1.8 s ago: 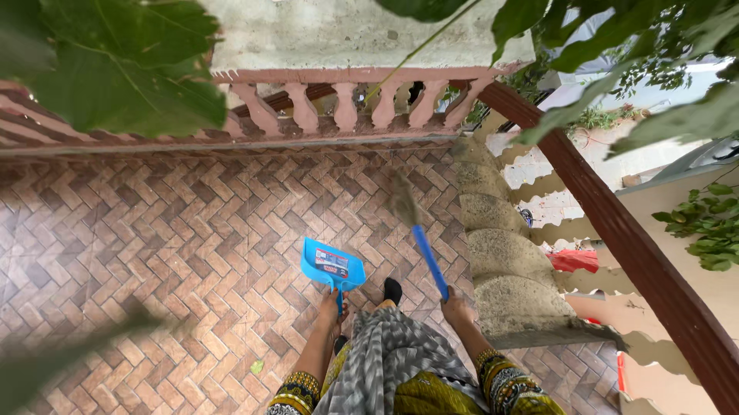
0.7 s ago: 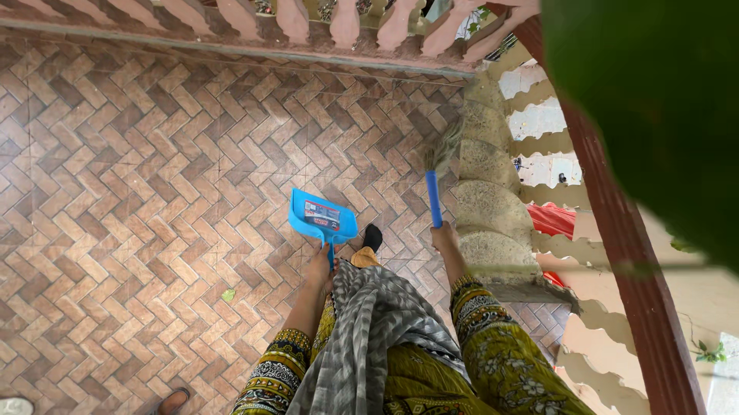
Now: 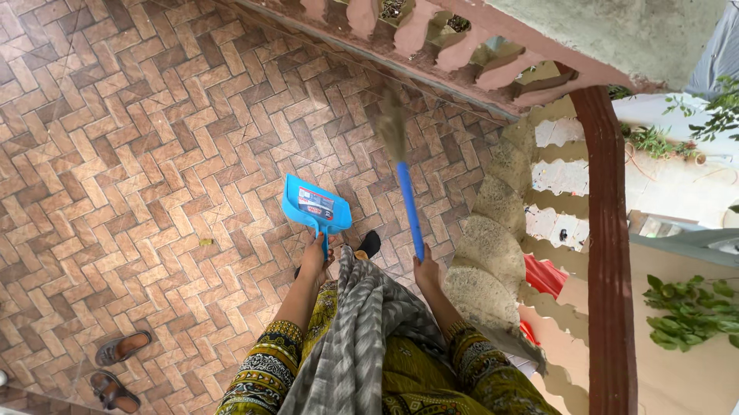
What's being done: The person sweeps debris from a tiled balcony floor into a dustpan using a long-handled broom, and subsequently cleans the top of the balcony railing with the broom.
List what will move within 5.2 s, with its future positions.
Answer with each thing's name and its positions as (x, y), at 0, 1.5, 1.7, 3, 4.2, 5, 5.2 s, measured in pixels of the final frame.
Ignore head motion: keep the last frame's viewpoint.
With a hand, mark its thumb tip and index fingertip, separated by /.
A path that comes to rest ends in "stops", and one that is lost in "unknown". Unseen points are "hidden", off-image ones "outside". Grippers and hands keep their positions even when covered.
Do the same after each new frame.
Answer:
blue plastic dustpan: (316, 206) (229, 167) (237, 163) (176, 163) (256, 255) (334, 254) (307, 255)
grass broom with blue handle: (403, 173) (269, 128) (339, 133) (192, 131) (216, 242) (182, 192) (206, 232)
left hand: (320, 234)/(323, 228) (243, 191)/(246, 188) (249, 183)/(254, 182) (195, 179)/(200, 176) (271, 234)/(270, 232) (339, 232)/(338, 230) (309, 232)/(309, 231)
right hand: (409, 251)/(422, 232) (324, 196)/(329, 178) (350, 210)/(363, 196) (256, 154)/(257, 144) (231, 135)/(211, 149) (210, 143)/(198, 150) (195, 135)/(191, 154)

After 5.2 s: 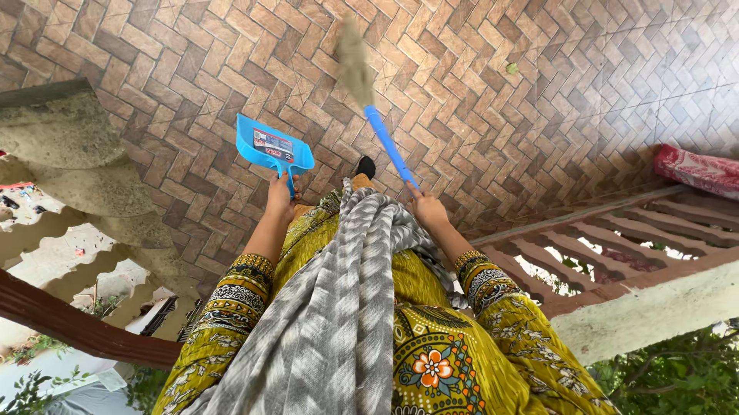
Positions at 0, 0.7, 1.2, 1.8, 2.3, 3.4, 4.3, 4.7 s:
blue plastic dustpan: (274, 148) (301, 153) (276, 136) (279, 123) (269, 107) (265, 104) (280, 106) (254, 123)
grass broom with blue handle: (372, 114) (405, 92) (316, 60) (311, 130) (317, 145) (305, 141) (322, 133) (314, 164)
left hand: (287, 172)/(288, 169) (316, 176)/(316, 173) (298, 156)/(301, 156) (317, 138)/(323, 139) (309, 119)/(315, 124) (299, 123)/(305, 126) (298, 146)/(305, 147) (282, 156)/(285, 153)
right hand: (414, 198)/(412, 179) (427, 153)/(427, 134) (365, 114)/(363, 99) (364, 158)/(351, 141) (484, 217)/(483, 219) (342, 72)/(346, 55) (363, 188)/(373, 183) (379, 197)/(384, 183)

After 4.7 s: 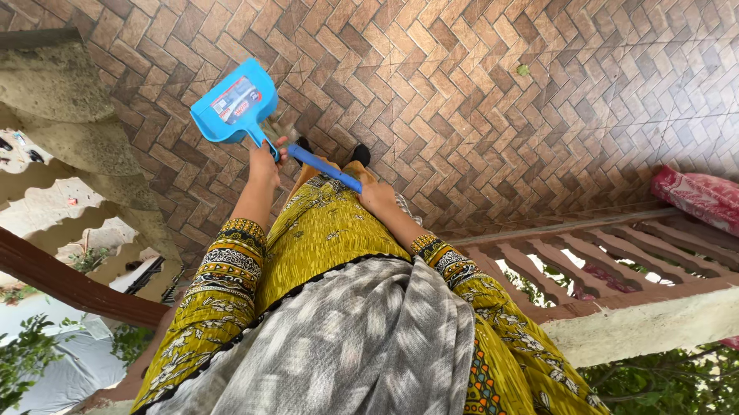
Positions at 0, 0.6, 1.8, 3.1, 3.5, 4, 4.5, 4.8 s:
blue plastic dustpan: (237, 105) (242, 101) (241, 85) (198, 10) (192, 19) outside outside outside
grass broom with blue handle: (297, 152) (411, 76) (342, 28) (260, 10) (280, 8) outside outside outside
left hand: (264, 141)/(267, 139) (264, 139)/(264, 134) (263, 119)/(263, 117) (230, 55)/(225, 55) (223, 61)/(217, 61) (218, 29)/(215, 28) outside outside
right hand: (360, 193)/(367, 179) (386, 166)/(398, 148) (381, 133)/(378, 110) (340, 90)/(320, 69) (324, 69)/(321, 64) (367, 34)/(382, 7) outside outside

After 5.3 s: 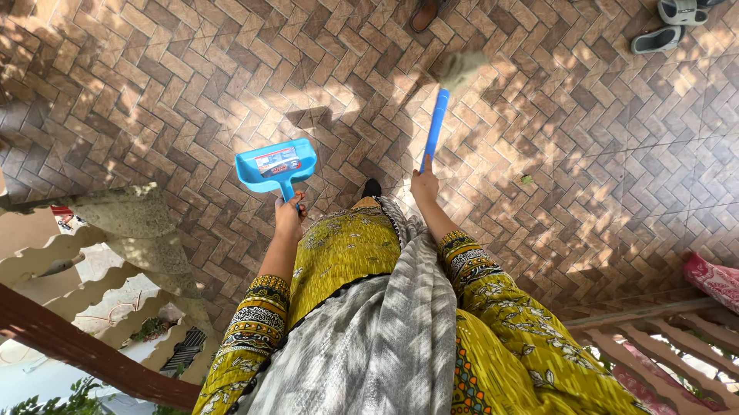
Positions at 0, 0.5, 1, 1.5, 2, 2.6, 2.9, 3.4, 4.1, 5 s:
blue plastic dustpan: (276, 166) (262, 149) (230, 120) (206, 68) (191, 72) (177, 37) (174, 2) outside outside outside
grass broom with blue handle: (442, 98) (310, 137) (374, 42) (258, 60) (283, 31) outside (235, 3) outside outside outside
left hand: (298, 194)/(294, 194) (290, 175)/(286, 175) (255, 145)/(253, 146) (232, 97)/(230, 99) (214, 98)/(215, 100) (202, 62)/(202, 64) (200, 33)/(199, 34) outside outside outside
right hand: (416, 168)/(432, 151) (368, 165)/(356, 161) (375, 105)/(376, 90) (318, 111)/(303, 100) (316, 84)/(310, 78) (315, 70)/(311, 47) (289, 40)/(284, 40) outside outside outside

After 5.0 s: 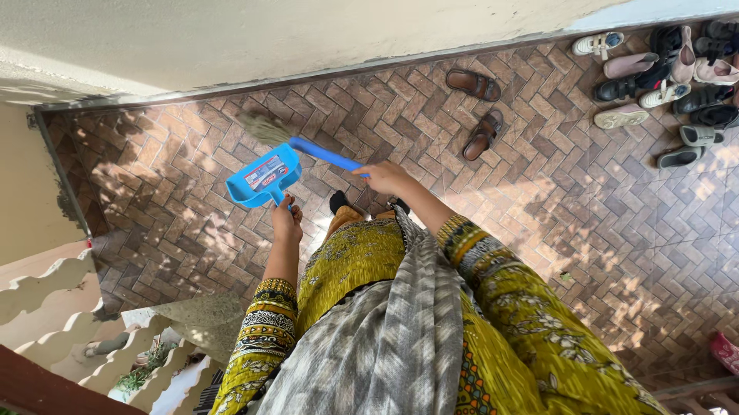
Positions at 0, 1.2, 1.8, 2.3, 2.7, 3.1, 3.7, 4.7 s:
blue plastic dustpan: (264, 178) (345, 124) (438, 105) (479, 77) (517, 42) (562, 27) outside outside
grass broom with blue handle: (300, 143) (419, 148) (557, 112) (616, 81) (640, 74) (664, 71) outside (730, 3)
left hand: (288, 196)/(285, 195) (351, 152)/(351, 150) (438, 134)/(436, 132) (473, 107)/(472, 106) (508, 73)/(507, 73) (553, 45)/(551, 46) outside (654, 14)/(649, 18)
right hand: (368, 180)/(355, 174) (425, 204)/(428, 189) (560, 189)/(559, 174) (561, 151)/(574, 139) (582, 132)/(593, 126) (632, 106)/(634, 105) outside (732, 3)/outside

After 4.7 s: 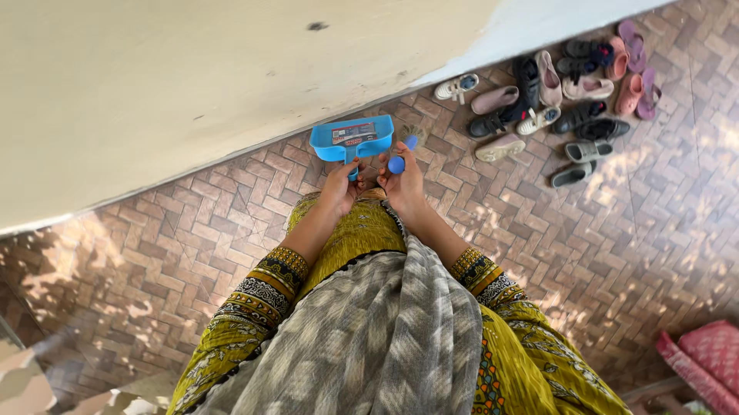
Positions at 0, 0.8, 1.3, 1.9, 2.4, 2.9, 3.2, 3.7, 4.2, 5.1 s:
blue plastic dustpan: (352, 138) (235, 211) (272, 167) (283, 159) (221, 219) (101, 271) (49, 271) (64, 285) (97, 274) (113, 271)
grass broom with blue handle: (406, 149) (351, 197) (380, 168) (383, 168) (335, 182) (259, 207) (249, 220) (248, 227) (258, 219) (232, 251)
left hand: (353, 160)/(356, 160) (248, 230)/(251, 225) (282, 180)/(284, 177) (294, 180)/(296, 178) (240, 233)/(243, 231) (118, 285)/(121, 283) (70, 282)/(73, 280) (79, 296)/(83, 293) (112, 289)/(114, 286) (131, 289)/(132, 286)
right hand: (404, 151)/(398, 144) (355, 190)/(350, 182) (383, 173)/(379, 166) (384, 170)/(382, 167) (328, 186)/(328, 182) (244, 201)/(249, 203) (251, 221)/(251, 215) (236, 224)/(239, 218) (250, 246)/(252, 240) (223, 323)/(235, 300)

